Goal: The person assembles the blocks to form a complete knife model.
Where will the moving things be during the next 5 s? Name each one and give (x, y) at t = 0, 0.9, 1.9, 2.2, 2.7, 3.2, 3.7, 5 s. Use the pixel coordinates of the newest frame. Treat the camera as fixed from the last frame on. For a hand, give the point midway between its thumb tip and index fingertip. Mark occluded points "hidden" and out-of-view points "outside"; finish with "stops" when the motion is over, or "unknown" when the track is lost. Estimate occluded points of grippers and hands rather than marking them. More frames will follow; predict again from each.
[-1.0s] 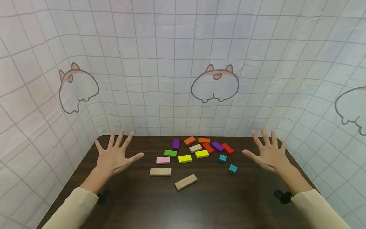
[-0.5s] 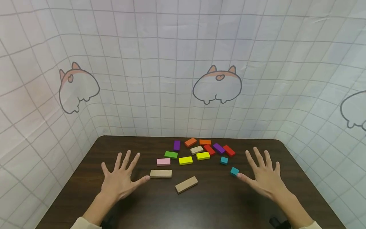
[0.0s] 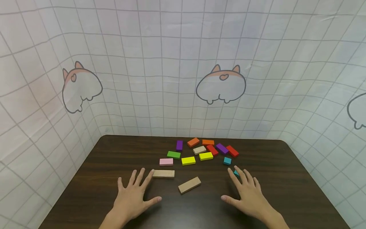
long tan wooden block: (189, 185) (189, 185) (190, 184) (192, 179) (193, 175) (190, 174) (187, 173) (183, 173)
left hand: (158, 180) (163, 168) (159, 172) (160, 171) (161, 171) (160, 171) stops
right hand: (223, 178) (197, 174) (195, 177) (197, 175) (199, 174) (198, 172) (194, 171) (193, 170)

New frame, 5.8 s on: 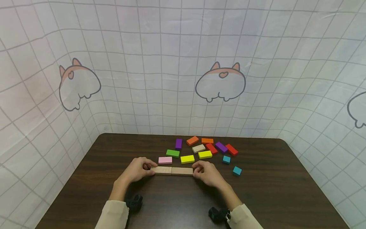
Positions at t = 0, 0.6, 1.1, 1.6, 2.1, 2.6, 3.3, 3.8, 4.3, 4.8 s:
yellow block: (205, 155) (205, 155) (205, 154) (206, 157) (208, 166) (206, 172) (201, 172) stops
right hand: (192, 169) (204, 156) (205, 153) (206, 156) (208, 164) (207, 170) (203, 170) stops

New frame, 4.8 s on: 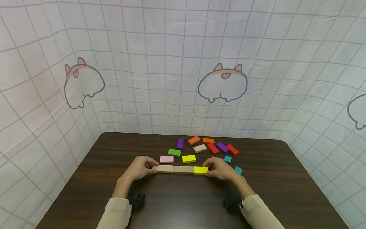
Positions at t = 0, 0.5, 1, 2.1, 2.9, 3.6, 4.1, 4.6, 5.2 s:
red block: (233, 149) (233, 149) hidden (235, 151) (235, 153) (221, 170) (220, 172) (218, 172) (216, 171)
right hand: (203, 168) (203, 168) (219, 152) (234, 151) (235, 153) (221, 169) (220, 170) (218, 169) (216, 169)

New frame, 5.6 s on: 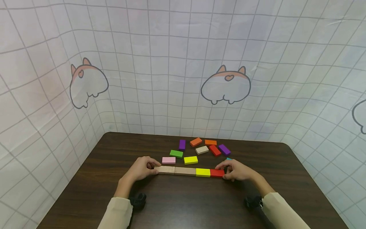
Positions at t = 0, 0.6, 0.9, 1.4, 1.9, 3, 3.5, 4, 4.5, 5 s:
yellow block: (191, 160) (191, 160) (191, 160) (191, 160) (191, 160) (197, 160) (216, 162) (230, 173) (232, 176) (234, 174)
right hand: (217, 170) (217, 171) (215, 167) (206, 158) (196, 157) (199, 159) (218, 161) (230, 171) (233, 173) (234, 171)

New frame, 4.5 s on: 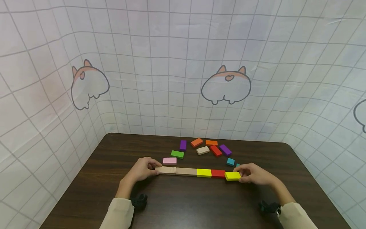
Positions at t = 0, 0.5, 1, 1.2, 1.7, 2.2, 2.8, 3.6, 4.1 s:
right hand: (234, 174) (235, 172) (234, 172) (234, 172) (233, 172) (232, 172) (232, 172) (227, 153) (224, 149)

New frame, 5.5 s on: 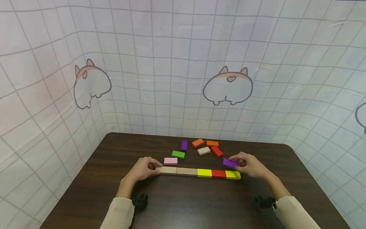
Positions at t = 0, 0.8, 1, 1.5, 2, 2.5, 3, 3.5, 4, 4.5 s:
purple block: (230, 163) (218, 181) (212, 182) (206, 183) (205, 182) (203, 182) (200, 180) (196, 180) (193, 179) (191, 179)
right hand: (230, 162) (217, 178) (212, 179) (206, 180) (206, 180) (206, 179) (203, 178) (199, 177) (196, 176) (195, 177)

